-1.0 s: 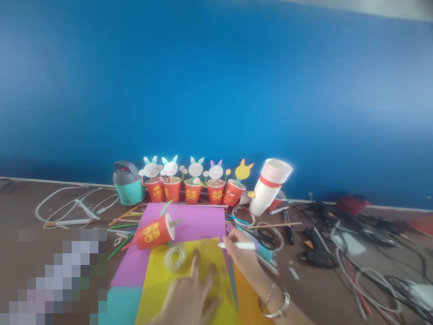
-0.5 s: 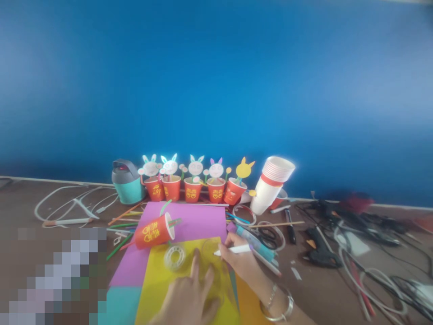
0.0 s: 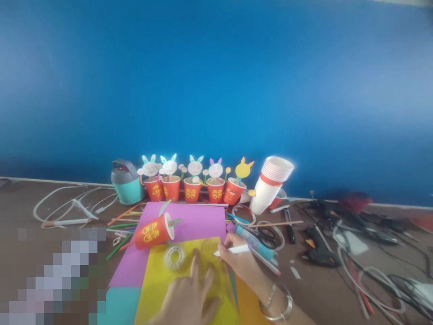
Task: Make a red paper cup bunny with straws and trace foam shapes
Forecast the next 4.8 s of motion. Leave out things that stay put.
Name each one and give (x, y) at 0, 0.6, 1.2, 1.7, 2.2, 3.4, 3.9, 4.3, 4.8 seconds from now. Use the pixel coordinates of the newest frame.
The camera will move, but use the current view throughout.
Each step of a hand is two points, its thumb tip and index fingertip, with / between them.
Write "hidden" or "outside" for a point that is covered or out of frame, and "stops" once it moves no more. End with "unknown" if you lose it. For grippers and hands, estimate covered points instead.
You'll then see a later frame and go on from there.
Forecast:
white marker pen: (233, 250) (233, 250) (234, 250) (233, 250) (233, 250) (237, 247) (235, 249) (239, 248) (233, 262)
left hand: (210, 299)/(211, 267) (210, 298)/(211, 268) (209, 297)/(211, 268) (209, 297)/(212, 268) (208, 297)/(211, 267) (208, 297)/(206, 265) (208, 297)/(206, 265) (206, 295)/(203, 259) (204, 272)/(202, 243)
right hand: (220, 244)/(226, 253) (220, 245)/(226, 253) (220, 245)/(227, 253) (220, 245)/(226, 253) (220, 246)/(226, 253) (223, 241)/(230, 248) (221, 243)/(227, 249) (227, 237)/(232, 252) (216, 260)/(225, 263)

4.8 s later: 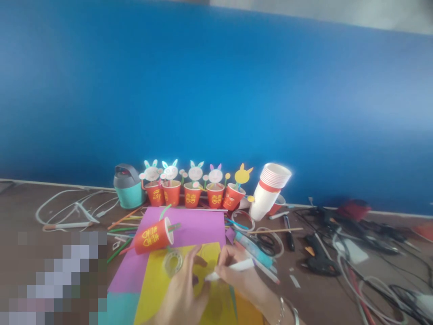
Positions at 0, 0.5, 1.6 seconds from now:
white marker pen: (231, 269) (226, 292) (221, 323)
left hand: (202, 279)/(201, 248) (196, 306)/(207, 260) (214, 318)/(220, 315)
right hand: (215, 267)/(223, 270) (204, 299)/(212, 295) (242, 254)/(236, 250)

